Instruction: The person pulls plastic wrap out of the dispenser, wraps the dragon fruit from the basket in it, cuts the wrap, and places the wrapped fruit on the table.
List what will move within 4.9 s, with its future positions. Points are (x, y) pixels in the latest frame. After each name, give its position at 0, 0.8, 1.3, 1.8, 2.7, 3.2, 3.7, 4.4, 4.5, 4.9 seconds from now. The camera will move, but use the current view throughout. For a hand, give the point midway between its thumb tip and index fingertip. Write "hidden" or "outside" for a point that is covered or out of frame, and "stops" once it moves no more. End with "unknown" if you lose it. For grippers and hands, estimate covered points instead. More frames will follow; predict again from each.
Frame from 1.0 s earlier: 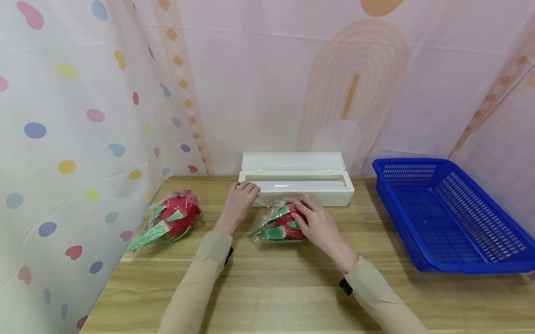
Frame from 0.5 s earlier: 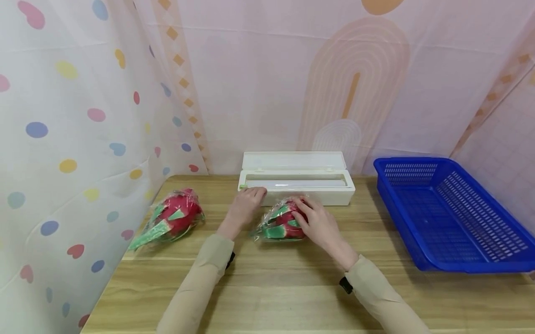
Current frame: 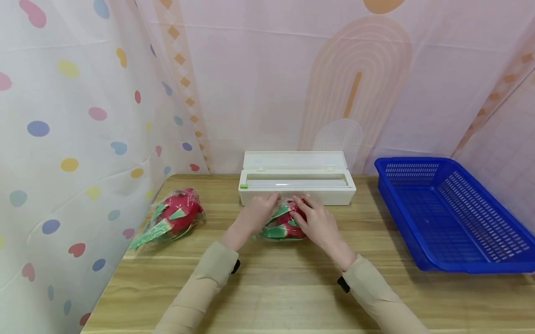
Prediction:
plastic-wrapped red dragon fruit: (287, 221) (291, 222) (295, 221) stops
left hand: (267, 201) (278, 215) (288, 209) (293, 212) (294, 219) stops
right hand: (279, 205) (284, 200) (299, 195) (294, 188) (287, 192) (291, 195) (289, 200) (307, 194) (312, 197) (308, 212)

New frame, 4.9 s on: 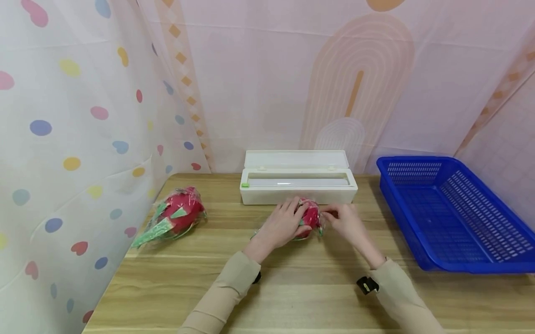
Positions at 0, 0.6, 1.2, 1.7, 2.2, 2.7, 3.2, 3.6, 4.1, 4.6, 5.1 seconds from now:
plastic-wrapped red dragon fruit: (298, 220) (300, 222) (301, 224) (298, 226) (292, 229) (293, 228) (293, 225) (291, 226) (291, 226) (299, 224) (301, 225)
left hand: (297, 215) (300, 216) (300, 219) (296, 221) (256, 213) (253, 225) (255, 228) (269, 222) (276, 225) (287, 222) (289, 224)
right hand: (309, 211) (305, 205) (300, 204) (286, 209) (279, 220) (280, 218) (281, 215) (279, 214) (280, 213) (291, 205) (370, 192)

